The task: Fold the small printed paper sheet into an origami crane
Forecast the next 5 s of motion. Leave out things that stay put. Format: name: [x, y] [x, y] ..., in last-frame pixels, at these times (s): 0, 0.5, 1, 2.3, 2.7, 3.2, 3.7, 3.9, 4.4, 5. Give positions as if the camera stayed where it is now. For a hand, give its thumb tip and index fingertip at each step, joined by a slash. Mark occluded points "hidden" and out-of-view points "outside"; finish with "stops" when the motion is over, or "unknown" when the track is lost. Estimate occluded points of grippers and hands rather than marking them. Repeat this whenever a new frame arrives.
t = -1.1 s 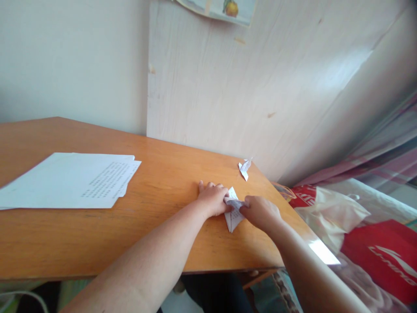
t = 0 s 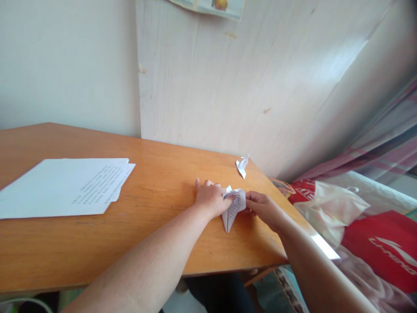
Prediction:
left hand: [236, 196]/[227, 200] [234, 197]/[227, 198] [230, 196]/[224, 198] [234, 213]/[224, 197] [234, 215]/[228, 188] [233, 216]/[225, 181] [232, 215]/[228, 188] [231, 215]/[232, 201] [228, 215]/[237, 206] [221, 211]/[236, 213]
right hand: [241, 201]/[241, 205] [235, 198]/[239, 201] [235, 199]/[236, 200] [241, 186]/[239, 186] [239, 180]/[241, 183] [233, 178]/[233, 181] [228, 182]/[228, 182] [227, 183]/[229, 184] [236, 185]/[230, 178] [235, 178]/[235, 186]

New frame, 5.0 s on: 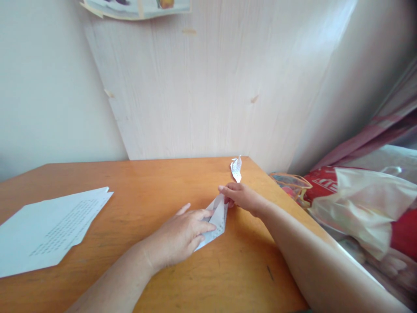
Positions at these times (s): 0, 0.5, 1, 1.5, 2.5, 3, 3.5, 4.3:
folded printed origami paper: [214, 222] [213, 223] [215, 220] [208, 220] [203, 221] [204, 221] [214, 220] [204, 229]
left hand: [199, 238]/[220, 238] [211, 246]/[215, 233] [196, 231]/[207, 232] [194, 225]/[202, 230] [176, 204]/[183, 204] [189, 214]/[193, 214] [200, 222]/[207, 220] [199, 216]/[206, 215]
right hand: [219, 190]/[222, 198] [221, 202]/[226, 204] [222, 195]/[222, 199] [221, 224]/[216, 228] [215, 224]/[209, 218] [215, 225]/[209, 218] [224, 208]/[219, 211] [219, 229]/[219, 232]

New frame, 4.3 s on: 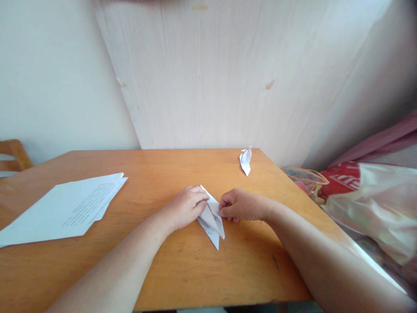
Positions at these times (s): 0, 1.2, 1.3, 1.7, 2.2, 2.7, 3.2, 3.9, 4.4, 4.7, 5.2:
left hand: [206, 203]/[213, 203] [199, 215]/[206, 204] [200, 217]/[207, 204] [201, 214]/[203, 208] [199, 214]/[204, 210] [199, 215]/[201, 214] [199, 215]/[200, 212] [196, 216]/[201, 214] [196, 212]/[196, 216] [194, 215]/[199, 216] [193, 207]/[203, 208]
right hand: [225, 217]/[225, 219] [221, 206]/[221, 208] [221, 206]/[222, 209] [221, 211]/[221, 209] [221, 210]/[223, 210] [209, 209]/[201, 192] [208, 212]/[207, 211] [216, 195]/[216, 200] [222, 214]/[219, 216] [220, 216]/[216, 217] [218, 216]/[215, 216]

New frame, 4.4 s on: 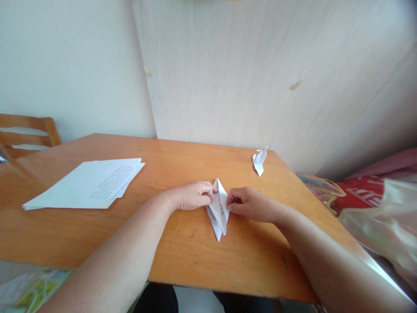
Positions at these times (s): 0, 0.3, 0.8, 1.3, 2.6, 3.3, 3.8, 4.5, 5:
folded printed origami paper: [218, 208] [218, 208] [217, 208] [218, 207] [213, 212] [216, 208] [213, 210] [210, 210] [209, 209]
left hand: [208, 202]/[208, 206] [206, 206]/[211, 207] [206, 198]/[215, 200] [211, 200]/[220, 198] [210, 203]/[216, 205] [209, 211]/[209, 209] [207, 213]/[209, 210] [204, 203]/[206, 204] [201, 210]/[197, 214]
right hand: [233, 208]/[230, 210] [231, 210]/[227, 210] [229, 210]/[226, 209] [228, 209]/[226, 208] [229, 207]/[221, 203] [233, 205]/[229, 204] [225, 208]/[216, 207] stops

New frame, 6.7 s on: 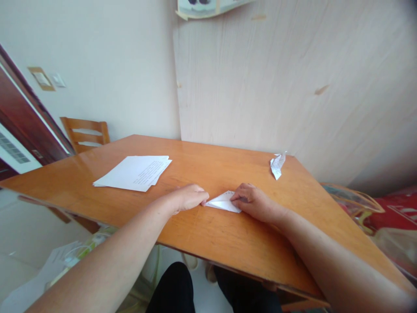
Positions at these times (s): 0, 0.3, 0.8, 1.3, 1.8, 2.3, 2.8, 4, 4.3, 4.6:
folded printed origami paper: [226, 203] [226, 202] [226, 202] [226, 202] [227, 202] [237, 207] stops
left hand: [207, 200]/[204, 206] [210, 202]/[202, 206] [208, 202]/[203, 206] [210, 204]/[202, 207] [224, 199]/[230, 195] [228, 208]/[231, 211] [231, 205]/[241, 203] [227, 202]/[240, 197] [227, 203]/[240, 197] [226, 203]/[241, 200]
right hand: [239, 203]/[233, 206] [239, 203]/[234, 206] [239, 203]/[234, 205] [239, 203]/[234, 206] [239, 202]/[232, 202] [240, 198]/[243, 186] [246, 195]/[244, 196] [249, 213]/[247, 212] [248, 212]/[241, 204] [247, 212]/[240, 206]

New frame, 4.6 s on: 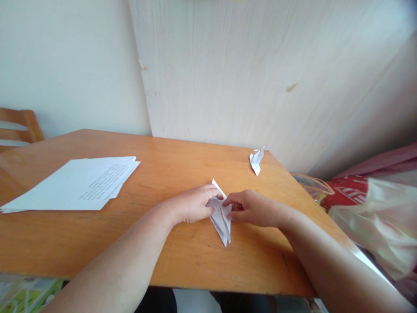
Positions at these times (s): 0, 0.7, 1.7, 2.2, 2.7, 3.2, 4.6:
left hand: [210, 210]/[226, 204] [210, 211]/[226, 211] [223, 221]/[226, 213] [225, 223]/[226, 212] unknown
right hand: [233, 217]/[224, 210] [234, 207]/[229, 209] [237, 251]/[225, 244] [240, 249]/[232, 247] [235, 244]/[225, 235] [231, 243]/[222, 234] [239, 244]/[238, 248]

